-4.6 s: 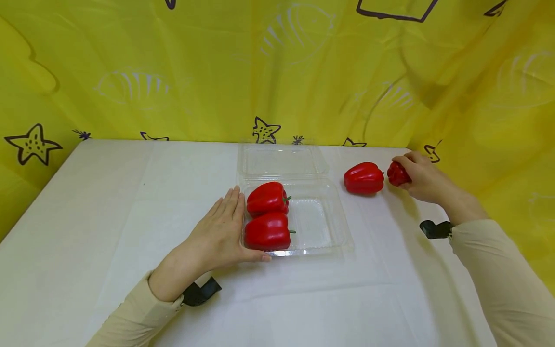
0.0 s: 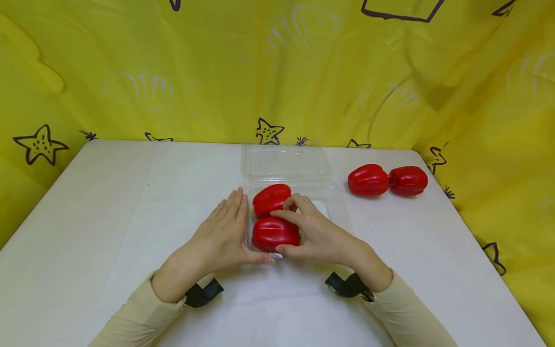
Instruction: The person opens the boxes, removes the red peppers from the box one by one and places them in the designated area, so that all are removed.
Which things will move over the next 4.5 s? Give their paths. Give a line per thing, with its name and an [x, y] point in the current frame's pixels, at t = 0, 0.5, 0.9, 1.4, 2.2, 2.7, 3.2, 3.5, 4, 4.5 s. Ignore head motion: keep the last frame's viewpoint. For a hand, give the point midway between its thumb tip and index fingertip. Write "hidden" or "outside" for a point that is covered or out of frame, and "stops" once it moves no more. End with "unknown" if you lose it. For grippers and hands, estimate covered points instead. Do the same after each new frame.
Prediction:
red bell pepper: [276, 234] [281, 233] [282, 232] [287, 231] [298, 229] [297, 233] [310, 224] [326, 211] [345, 202] [365, 197]
right hand: [279, 235] [283, 235] [280, 230] [283, 228] [294, 229] [291, 235] [304, 224] [324, 210] [344, 202] [363, 195]

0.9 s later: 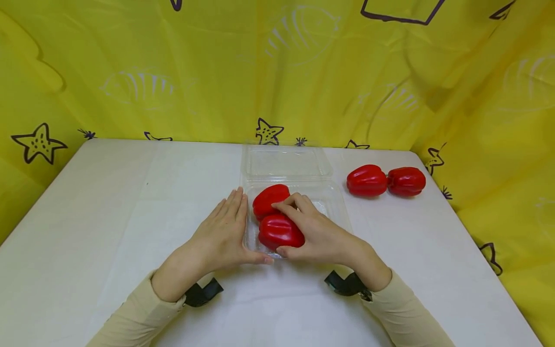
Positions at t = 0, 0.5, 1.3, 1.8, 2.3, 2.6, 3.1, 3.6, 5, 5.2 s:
red bell pepper: [282, 231] [287, 230] [297, 229] [297, 233] [310, 224] [326, 211] [345, 202] [364, 197] [376, 209] [376, 211]
right hand: [279, 229] [282, 227] [293, 229] [291, 234] [304, 224] [323, 210] [343, 201] [362, 195] [372, 209] [371, 210]

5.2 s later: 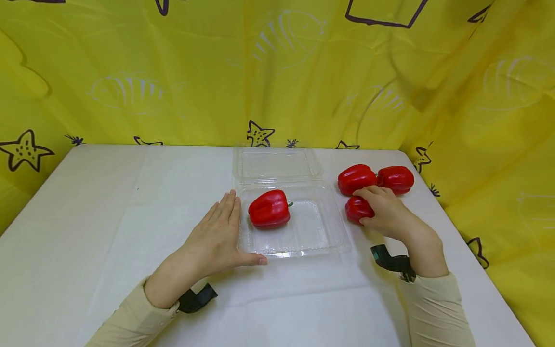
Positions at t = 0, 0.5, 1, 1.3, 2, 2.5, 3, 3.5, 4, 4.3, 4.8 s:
red bell pepper: [269, 209] [269, 209] [269, 209] [269, 209] [269, 209] [269, 209] [270, 210] [275, 213] [278, 216] stops
right hand: [361, 209] [360, 209] [354, 200] [340, 195] [297, 197] [277, 210] [272, 217] [276, 215] [277, 217] stops

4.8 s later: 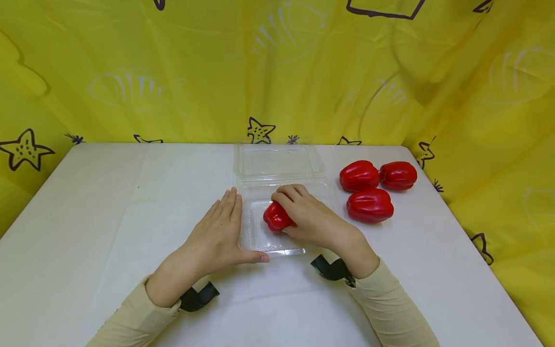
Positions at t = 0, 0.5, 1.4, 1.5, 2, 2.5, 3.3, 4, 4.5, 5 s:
red bell pepper: [281, 214] [286, 210] [311, 194] [315, 193] [338, 189] [361, 184] [382, 182] [396, 181] [403, 183] hidden
right hand: [282, 215] [287, 213] [313, 198] [317, 197] [342, 191] [364, 186] [386, 185] [401, 182] [411, 185] unknown

